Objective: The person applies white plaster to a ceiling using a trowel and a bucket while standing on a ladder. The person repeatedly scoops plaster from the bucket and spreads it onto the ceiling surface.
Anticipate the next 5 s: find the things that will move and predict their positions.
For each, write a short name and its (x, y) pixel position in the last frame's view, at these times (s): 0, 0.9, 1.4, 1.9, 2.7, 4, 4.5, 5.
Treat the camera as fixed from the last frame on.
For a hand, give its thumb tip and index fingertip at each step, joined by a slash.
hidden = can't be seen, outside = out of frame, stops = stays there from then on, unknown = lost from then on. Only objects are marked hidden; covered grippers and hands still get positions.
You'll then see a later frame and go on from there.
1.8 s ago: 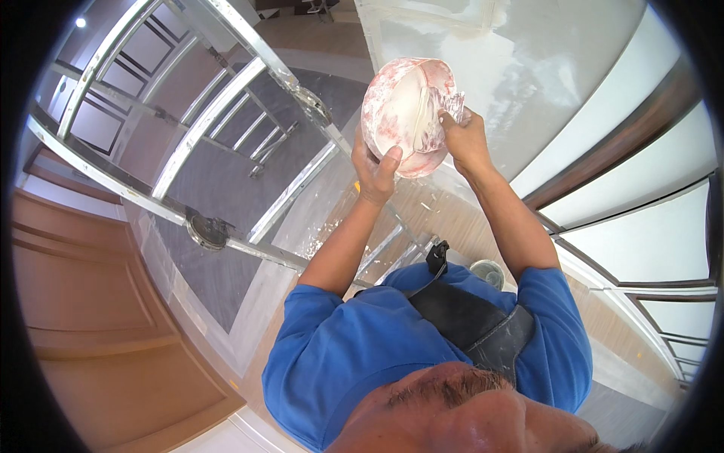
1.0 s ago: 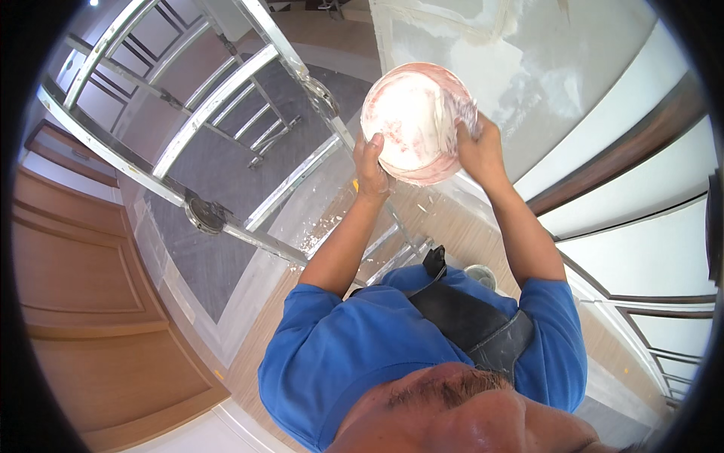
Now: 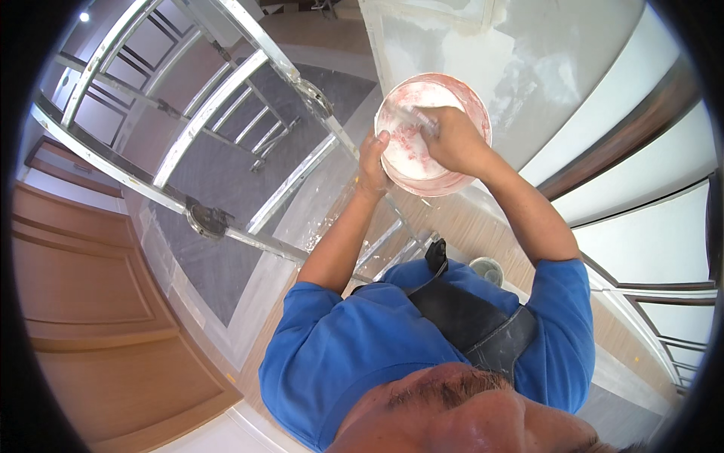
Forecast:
pink plastic plaster bowl: (432, 134) (433, 131) (424, 120) (403, 127) (417, 120) (437, 113) (431, 118) (432, 120)
wide plaster-covered putty knife: (414, 118) (441, 113) (433, 131) outside hidden hidden hidden hidden
left hand: (382, 133)/(398, 116) (407, 123)/(407, 108) (409, 135)/(393, 112) (373, 129)/(372, 114) (378, 121)/(386, 105) (390, 113)/(405, 101) (386, 118)/(402, 107) (385, 119)/(401, 109)
right hand: (425, 132)/(412, 117) (460, 131)/(443, 106) (431, 137)/(428, 136) outside unknown

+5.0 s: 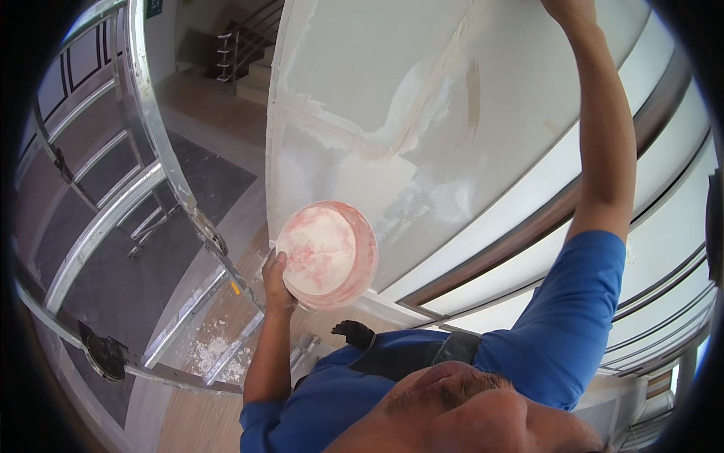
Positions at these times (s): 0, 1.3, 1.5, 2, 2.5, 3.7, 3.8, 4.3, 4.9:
pink plastic plaster bowl: (326, 255) (315, 311) (321, 329) (360, 381) (392, 419) outside outside (347, 450) (385, 452)
wide plaster-covered putty knife: hidden (407, 303) (441, 360) (457, 434) (424, 435) (377, 446) (375, 446) (370, 449) outside
left hand: (279, 255)/(293, 239) (280, 310)/(294, 300) (289, 326)/(299, 317) (334, 380)/(340, 373) (370, 424)/(371, 412) outside/(333, 452) outside/(331, 452) outside/(325, 448) outside/(315, 444)
right hand: outside (418, 309)/(414, 302) (447, 370)/(447, 362) (464, 445)/(467, 436) (425, 440)/(432, 433) outside/(383, 452) outside/(381, 452) outside outside

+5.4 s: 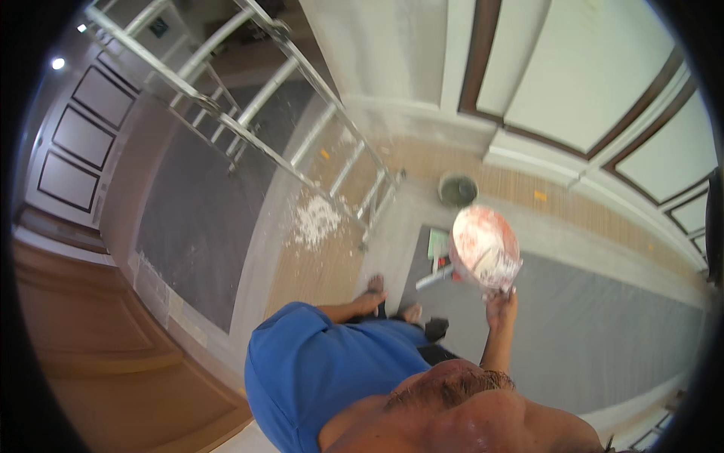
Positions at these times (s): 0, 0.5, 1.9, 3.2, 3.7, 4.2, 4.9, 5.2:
pink plastic plaster bowl: (484, 245) (489, 233) (456, 219) (444, 216) (454, 216) (464, 219) stops
wide plaster-covered putty knife: (497, 270) (502, 256) (464, 232) (446, 229) (453, 230) (464, 232) stops
clear plastic cup: hidden (464, 182) hidden (499, 190) (488, 195) (486, 201) (483, 209) (501, 195)
left hand: (387, 295)/(381, 294) (378, 302)/(377, 314) (443, 222)/(439, 215) (428, 200)/(436, 203) (441, 195)/(447, 201) (449, 198)/(461, 204) (452, 201)/(464, 206) (449, 204)/(460, 208)
right hand: (514, 286)/(502, 278) (515, 271)/(505, 262) (475, 235)/(478, 235) (500, 197)/(501, 197) (493, 200)/(494, 198) (493, 213)/(493, 212) (483, 227)/(484, 224) (504, 203)/(505, 202)

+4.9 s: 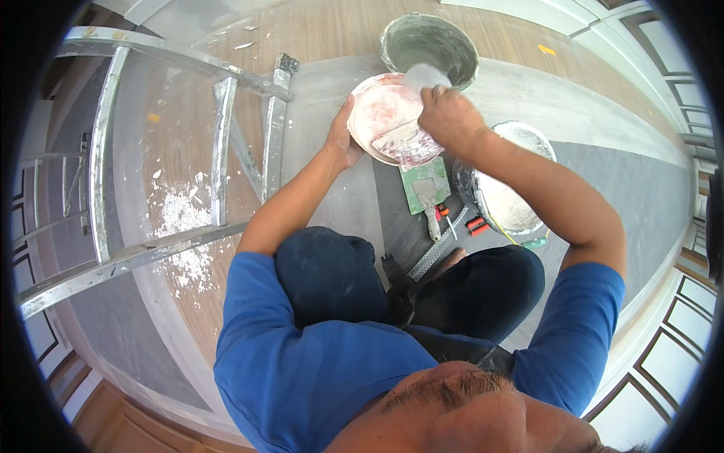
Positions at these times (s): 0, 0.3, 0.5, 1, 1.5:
pink plastic plaster bowl: (395, 119) (393, 126) (391, 132) (391, 133) (396, 122)
wide plaster-covered putty knife: (408, 144) (401, 151) (399, 158) (399, 157) (408, 146)
clear plastic cup: (427, 82) (446, 51) (443, 61) (429, 64) (426, 77)
left hand: (350, 93)/(380, 95) (346, 101)/(373, 102) (348, 109)/(371, 110) (346, 110)/(369, 112) (350, 99)/(377, 100)
right hand: (440, 117)/(440, 110) (459, 63)/(458, 62) (449, 71)/(450, 70) (438, 65)/(437, 63) (447, 98)/(446, 95)

